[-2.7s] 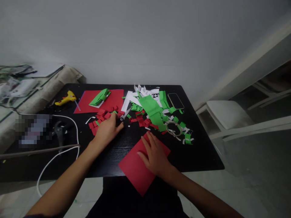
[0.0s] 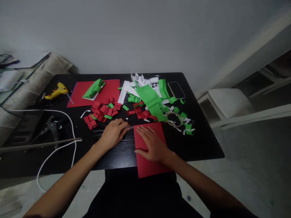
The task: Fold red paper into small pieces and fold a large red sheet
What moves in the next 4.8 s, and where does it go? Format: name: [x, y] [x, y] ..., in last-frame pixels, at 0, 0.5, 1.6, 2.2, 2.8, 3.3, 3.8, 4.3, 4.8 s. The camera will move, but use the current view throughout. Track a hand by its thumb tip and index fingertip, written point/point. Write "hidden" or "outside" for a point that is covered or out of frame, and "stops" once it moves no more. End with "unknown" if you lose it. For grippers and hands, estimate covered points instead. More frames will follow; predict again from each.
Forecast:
black-handled scissors: [123, 128] [123, 127] [123, 132] [123, 134] [123, 136] [122, 138] [122, 141] [120, 143] [120, 147]
red paper sheet: [152, 151] [152, 151] [150, 150] [149, 147] [148, 140] [147, 136] stops
left hand: [129, 128]/[129, 128] [127, 125]/[128, 124] [125, 135]/[131, 131] [124, 137]/[131, 133] [123, 139]/[131, 135] [121, 141]/[131, 137] [122, 144]/[130, 140] [121, 147]/[129, 142] [122, 151]/[130, 146]
right hand: [136, 151]/[135, 130] [136, 152]/[135, 131] [138, 138]/[134, 125] [137, 135]/[134, 122] [137, 130]/[133, 118] [136, 126]/[133, 114] stops

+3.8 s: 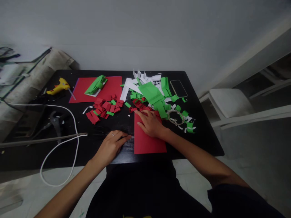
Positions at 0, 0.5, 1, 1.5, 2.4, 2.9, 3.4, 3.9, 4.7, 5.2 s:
black-handled scissors: [125, 137] [122, 140] [122, 143] [119, 149] [100, 140] [99, 141] [99, 133] [103, 131] stops
red paper sheet: [149, 133] [149, 133] [149, 133] [149, 133] [149, 133] [148, 133] [146, 146] [147, 147] [136, 159] [141, 156]
left hand: [124, 140]/[132, 136] [123, 143]/[132, 138] [124, 147]/[132, 143] [122, 157]/[132, 151] [116, 141]/[126, 136] [116, 139]/[125, 131] [117, 130]/[124, 122] [126, 132]/[127, 122] [132, 129]/[132, 133] [132, 123]/[131, 128]
right hand: [138, 123]/[136, 111] [139, 122]/[136, 110] [138, 122]/[136, 110] [138, 122]/[136, 110] [138, 122]/[135, 112] [141, 141]/[139, 128] [148, 134]/[146, 123] [149, 135]/[145, 129] [139, 133]/[132, 120] [137, 123]/[137, 124]

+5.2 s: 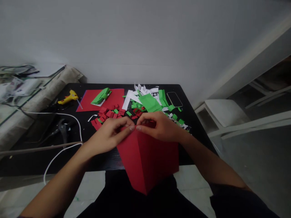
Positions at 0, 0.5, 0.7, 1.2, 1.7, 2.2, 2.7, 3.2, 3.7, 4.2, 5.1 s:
red paper sheet: [141, 156] [139, 163] [140, 168] [139, 153] [139, 157] [139, 160] [139, 160] [124, 162] [126, 154] [124, 150] [119, 155]
red paper half sheet: hidden hidden hidden hidden hidden hidden hidden [156, 157] [156, 149] [156, 145] [155, 146]
left hand: [134, 127]/[133, 132] [135, 124]/[133, 129] [136, 123]/[134, 129] [137, 124]/[137, 125] [132, 148]/[135, 136] [134, 150]/[134, 135] [133, 150]/[133, 135] [130, 149]/[130, 134] [133, 156]/[133, 140] [130, 153]/[131, 138] [114, 174]/[129, 154]
right hand: [138, 127]/[138, 128] [138, 124]/[138, 126] [138, 123]/[138, 126] [140, 124]/[138, 123] [144, 143]/[138, 134] [144, 145]/[140, 134] unknown

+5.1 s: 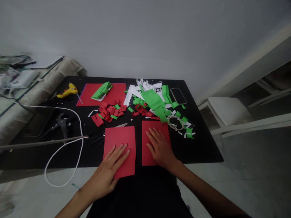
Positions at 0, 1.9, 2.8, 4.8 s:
red paper sheet: [120, 151] [142, 146] stops
red paper half sheet: [156, 144] [155, 127] stops
right hand: [149, 144]/[146, 132] [147, 137]/[146, 128] [148, 137]/[146, 129] [152, 137]/[157, 140]

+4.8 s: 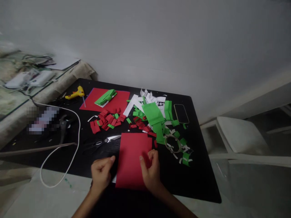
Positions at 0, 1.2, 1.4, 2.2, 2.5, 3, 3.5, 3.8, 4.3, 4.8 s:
red paper sheet: [134, 160] [134, 160] [134, 160] [135, 161] [135, 162] [132, 160] [133, 153] [132, 153] [134, 156] [135, 155]
right hand: [144, 156]/[148, 160] [152, 147]/[157, 160] [137, 153]/[140, 145] [134, 155]/[137, 143] [136, 154]/[137, 145] [149, 143]/[149, 140] [138, 147]/[139, 142] stops

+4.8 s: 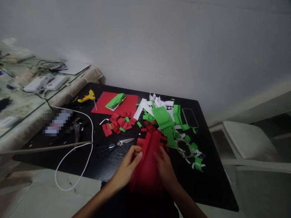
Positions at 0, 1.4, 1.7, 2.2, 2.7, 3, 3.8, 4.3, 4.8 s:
red paper sheet: [146, 159] [139, 163] [139, 162] [137, 162] stops
left hand: [142, 152]/[143, 153] [147, 146]/[146, 144] [147, 144]/[146, 143] [149, 142]/[147, 143] [151, 144]/[149, 142] [151, 145]/[148, 143] [152, 145]/[150, 144] [151, 144]/[148, 143] [152, 142]/[151, 142]
right hand: [154, 151]/[153, 145] [150, 144]/[150, 139] [151, 144]/[152, 140] [154, 148]/[156, 140] [155, 148]/[157, 140] [157, 148]/[157, 141] [155, 148]/[158, 142] [154, 147]/[156, 141] [155, 146]/[157, 139]

